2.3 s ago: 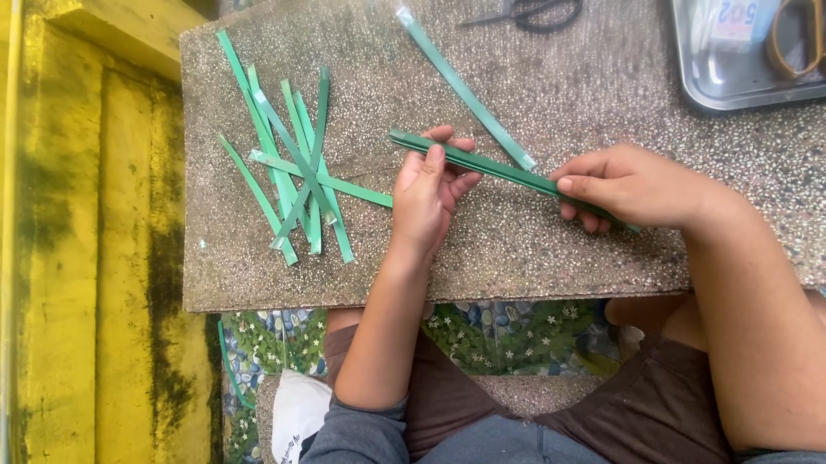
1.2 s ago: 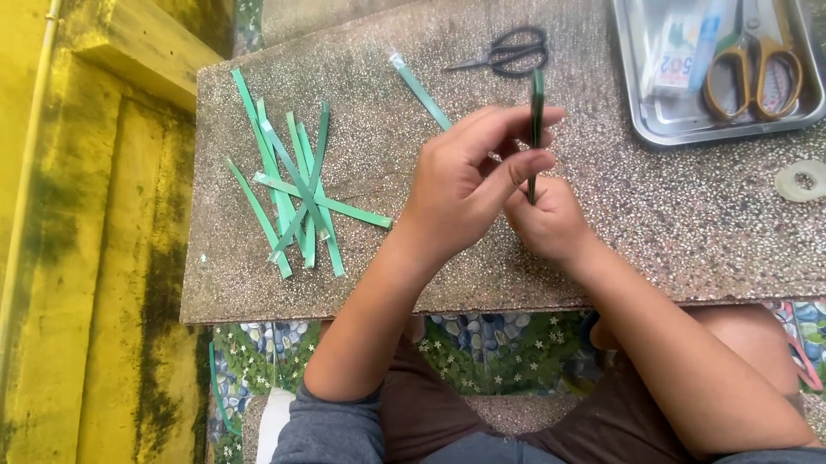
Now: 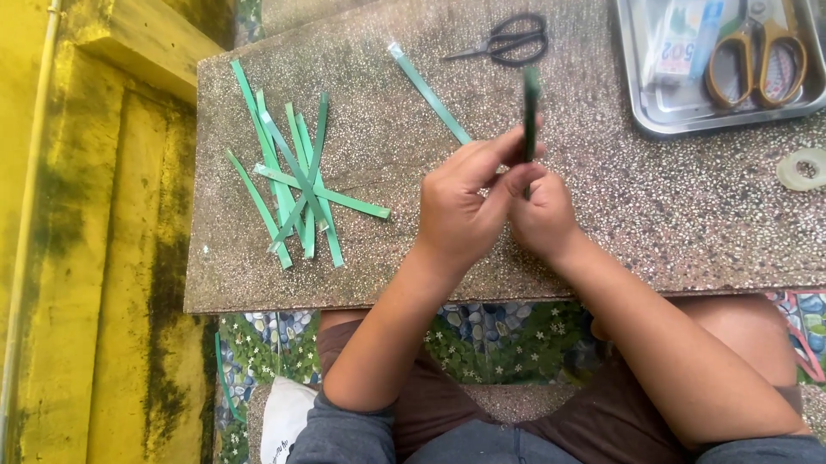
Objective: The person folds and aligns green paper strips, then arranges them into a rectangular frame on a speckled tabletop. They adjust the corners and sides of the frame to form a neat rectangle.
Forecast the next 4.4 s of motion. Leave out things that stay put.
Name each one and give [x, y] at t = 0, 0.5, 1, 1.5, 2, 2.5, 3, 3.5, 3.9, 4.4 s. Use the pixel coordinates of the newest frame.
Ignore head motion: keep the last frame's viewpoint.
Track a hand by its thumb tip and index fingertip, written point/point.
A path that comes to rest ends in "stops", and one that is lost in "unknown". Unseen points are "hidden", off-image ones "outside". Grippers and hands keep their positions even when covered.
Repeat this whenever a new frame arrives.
green strip: [441, 110] [451, 118] [431, 116] [424, 121] [417, 132] [421, 123] [412, 126] [307, 138] stops
green strip: [529, 135] [639, 74] [633, 72] [625, 73] [624, 72] [619, 70] [614, 71] [540, 178] [506, 201] [508, 214]
left hand: [543, 166]/[537, 130] [469, 117]/[420, 102] [425, 138]/[409, 119] [423, 151]/[416, 136] [433, 149]/[417, 131] [418, 141]/[411, 122] [401, 147]/[394, 123] [350, 140]/[344, 124] [455, 230]/[453, 196] [448, 231]/[451, 222]
right hand: [480, 174]/[497, 216] [585, 108]/[593, 157] [581, 108]/[586, 157] [576, 111]/[578, 152] [576, 111]/[579, 149] [574, 112]/[582, 152] [572, 113]/[574, 153] [570, 190]/[577, 198] [556, 210]/[552, 197] [554, 227]/[549, 210]

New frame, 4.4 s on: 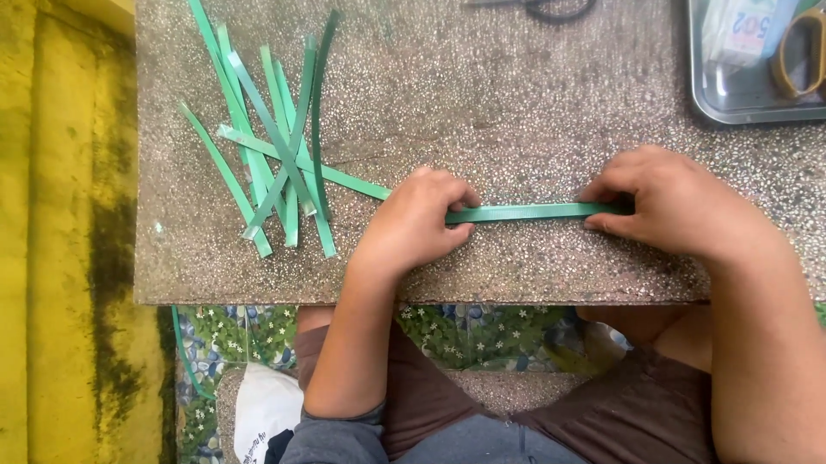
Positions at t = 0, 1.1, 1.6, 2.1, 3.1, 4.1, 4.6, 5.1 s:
green strip: [542, 210] [688, 100] [621, 162] [602, 174] [651, 139] [687, 96] hidden hidden
green strip: hidden [528, 141] [437, 97] [420, 91] [426, 101] [431, 97] stops
green strip: hidden hidden [547, 214] [546, 200] [576, 158] [667, 108] [675, 97] [672, 94]
left hand: [471, 228]/[473, 216] [443, 202]/[452, 193] [409, 162]/[421, 147] [427, 177]/[422, 154] [436, 189]/[426, 157] [440, 172]/[434, 151] [440, 171]/[435, 154] [483, 221]/[474, 207]
right hand: [592, 227]/[585, 206] [691, 135]/[699, 117] [614, 214]/[637, 201] [615, 213]/[624, 203] [646, 178]/[653, 161] [673, 143]/[679, 146] [678, 119]/[684, 140] [676, 118]/[679, 130]

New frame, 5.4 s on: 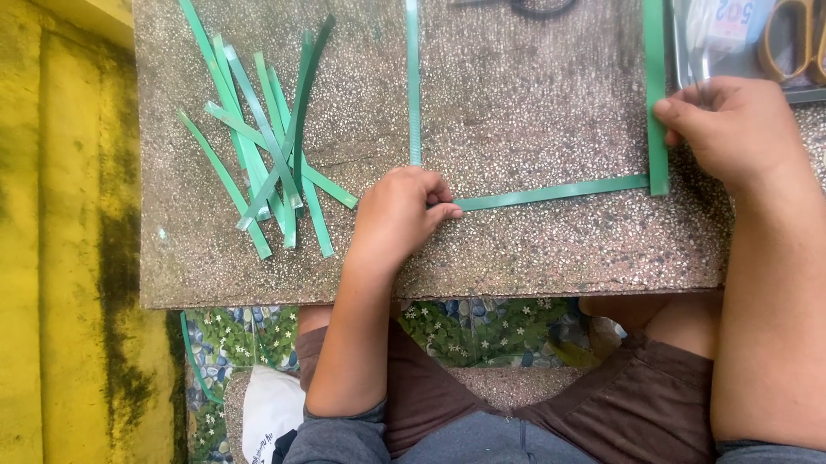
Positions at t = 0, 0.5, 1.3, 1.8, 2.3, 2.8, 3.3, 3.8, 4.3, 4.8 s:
green strip: [542, 195] [519, 193] stops
green strip: [413, 93] [407, 100] [398, 102] [398, 103] [391, 103] stops
green strip: [656, 80] [643, 76] [626, 78] [626, 78] [626, 78] [626, 79] [632, 74] [628, 74] stops
left hand: [465, 214]/[450, 212] [422, 189]/[420, 175] [417, 192]/[410, 165] [410, 187]/[412, 161] [412, 193]/[411, 164] [411, 193]/[410, 164] [412, 193]/[410, 161] stops
right hand: [660, 105]/[663, 122] [649, 99]/[652, 114] [606, 138]/[641, 122] [611, 134]/[644, 119] stops

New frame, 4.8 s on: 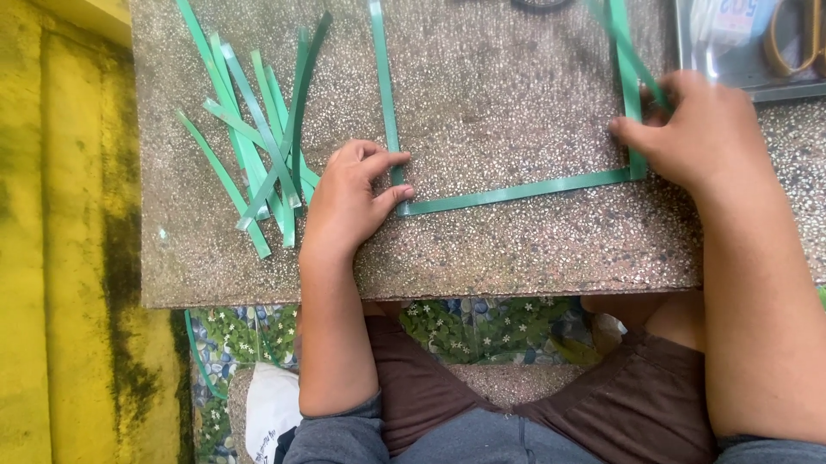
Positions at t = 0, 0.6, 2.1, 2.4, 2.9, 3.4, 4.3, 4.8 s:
green strip: [643, 72] [674, 41] [627, 59] [577, 17] outside outside outside outside
green strip: [627, 67] [628, 60] [615, 18] stops
black scissors: [532, 4] outside hidden [273, 113] stops
left hand: [413, 191]/[407, 156] [492, 10]/[490, 2] [302, 99]/[306, 72] [367, 14]/outside [353, 11]/outside [363, 12]/outside [371, 13]/outside [373, 11]/outside
right hand: [615, 129]/[646, 110] [653, 83]/[669, 79] [639, 79]/[649, 67] [589, 28]/[594, 17] outside outside outside outside

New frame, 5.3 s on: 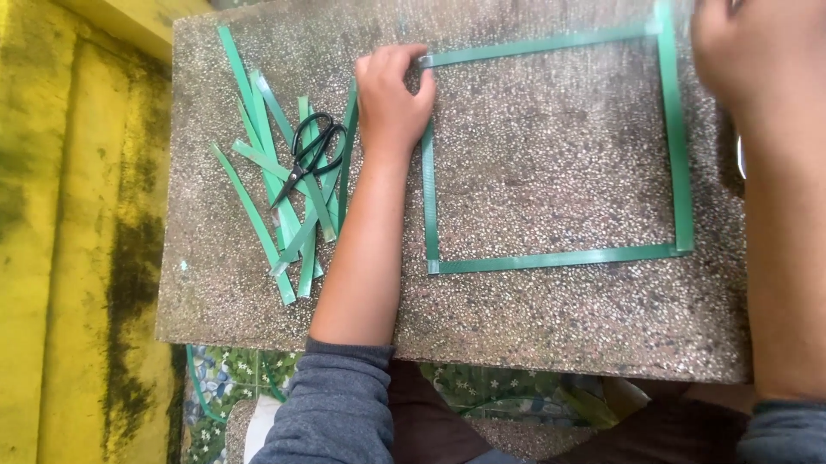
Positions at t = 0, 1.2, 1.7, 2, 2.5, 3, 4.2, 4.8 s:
green strip: [675, 126] [674, 167] stops
right hand: outside/[726, 7] [654, 81]/[665, 74] [656, 76]/[668, 80] [657, 79]/[665, 73] [648, 76]/[661, 79] [649, 74]/[665, 71] [654, 71]/[668, 79] [656, 75]/[664, 69]

